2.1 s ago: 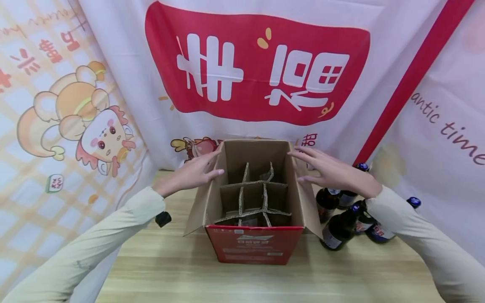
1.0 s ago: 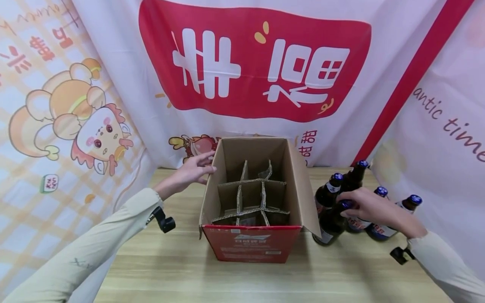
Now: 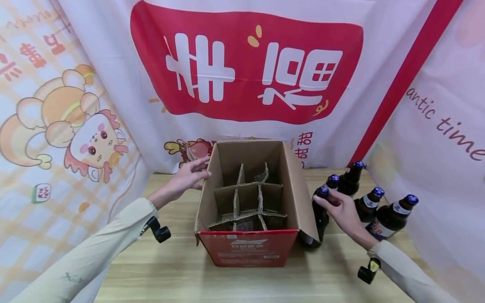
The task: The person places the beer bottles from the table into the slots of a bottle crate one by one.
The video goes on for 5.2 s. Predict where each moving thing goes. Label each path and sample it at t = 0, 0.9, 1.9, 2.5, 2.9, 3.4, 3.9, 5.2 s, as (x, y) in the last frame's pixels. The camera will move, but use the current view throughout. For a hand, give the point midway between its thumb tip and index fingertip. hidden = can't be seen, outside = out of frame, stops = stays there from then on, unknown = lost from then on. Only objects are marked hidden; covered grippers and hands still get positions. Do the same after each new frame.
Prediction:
brown beer bottle with blue cap: (318, 219) (339, 174) (239, 148) (230, 164) (228, 176) stops
brown beer bottle with blue cap: (330, 186) (330, 186) (330, 186) (330, 186) (330, 186) (330, 186) (330, 186) (319, 196)
right hand: (315, 199) (347, 136) (240, 113) (224, 140) (222, 165) (223, 168) (242, 163) (324, 180)

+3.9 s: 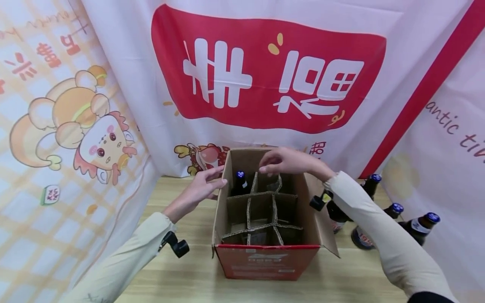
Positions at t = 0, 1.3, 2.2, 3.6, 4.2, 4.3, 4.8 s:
brown beer bottle with blue cap: (339, 215) (339, 209) (338, 204) (277, 154) (264, 178) (264, 178) (267, 181)
right hand: (257, 170) (340, 192) (341, 187) (276, 117) (257, 164) (258, 166) (259, 177)

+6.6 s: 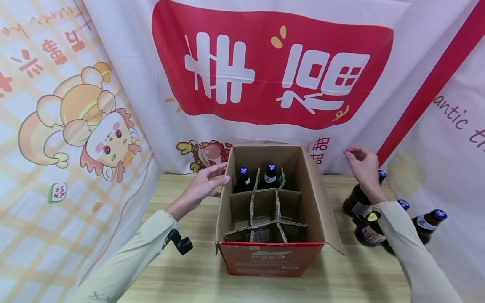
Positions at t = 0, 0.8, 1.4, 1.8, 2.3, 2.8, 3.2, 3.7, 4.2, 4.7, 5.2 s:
brown beer bottle with blue cap: (359, 199) (360, 199) (347, 190) (344, 188) (341, 188) (337, 183) (343, 178) (344, 152) (295, 160) (250, 180) (237, 196)
right hand: (342, 150) (372, 170) (354, 170) (349, 169) (345, 169) (342, 161) (346, 148) (350, 116) (305, 117) (250, 148) (235, 158)

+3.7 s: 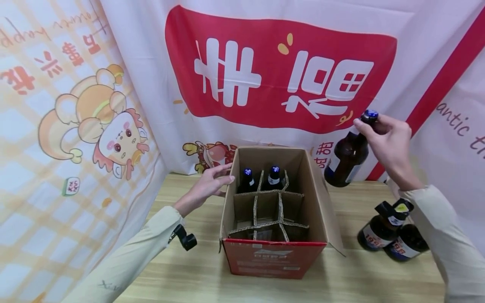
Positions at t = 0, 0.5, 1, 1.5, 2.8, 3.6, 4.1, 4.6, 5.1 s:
brown beer bottle with blue cap: (348, 155) (303, 161) (258, 180) (245, 196) (242, 213) stops
brown beer bottle with blue cap: (379, 231) (379, 231) (379, 231) (379, 231) (379, 231) (379, 231) (379, 231) (371, 224) (364, 211)
right hand: (354, 121) (310, 120) (257, 150) (241, 159) (232, 208) (268, 170) (314, 157) (384, 205) (374, 193)

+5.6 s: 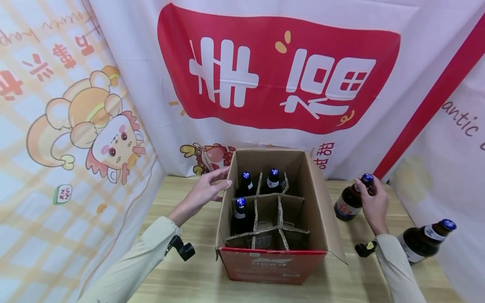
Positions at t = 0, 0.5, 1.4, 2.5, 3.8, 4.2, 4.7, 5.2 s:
brown beer bottle with blue cap: (352, 200) (352, 200) (353, 188) (322, 167) (274, 193) (275, 195) (277, 199) (270, 191)
right hand: (355, 178) (355, 180) (360, 161) (326, 121) (287, 164) (290, 168) (294, 183) (280, 170)

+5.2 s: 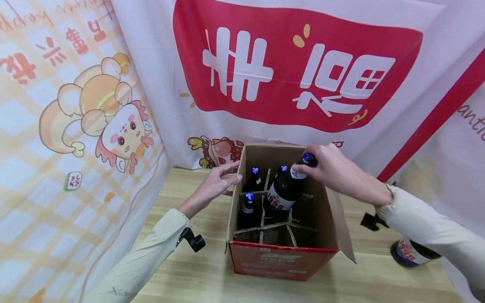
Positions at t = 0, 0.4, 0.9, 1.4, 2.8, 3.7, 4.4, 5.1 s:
brown beer bottle with blue cap: (286, 188) (277, 192) (276, 196) (277, 209) stops
brown beer bottle with blue cap: (417, 249) (417, 249) (417, 249) (417, 249) (417, 249) (417, 249) (423, 247) (377, 208)
right hand: (295, 167) (269, 165) (270, 175) (266, 199) (298, 171) (388, 162) (440, 224) (384, 188)

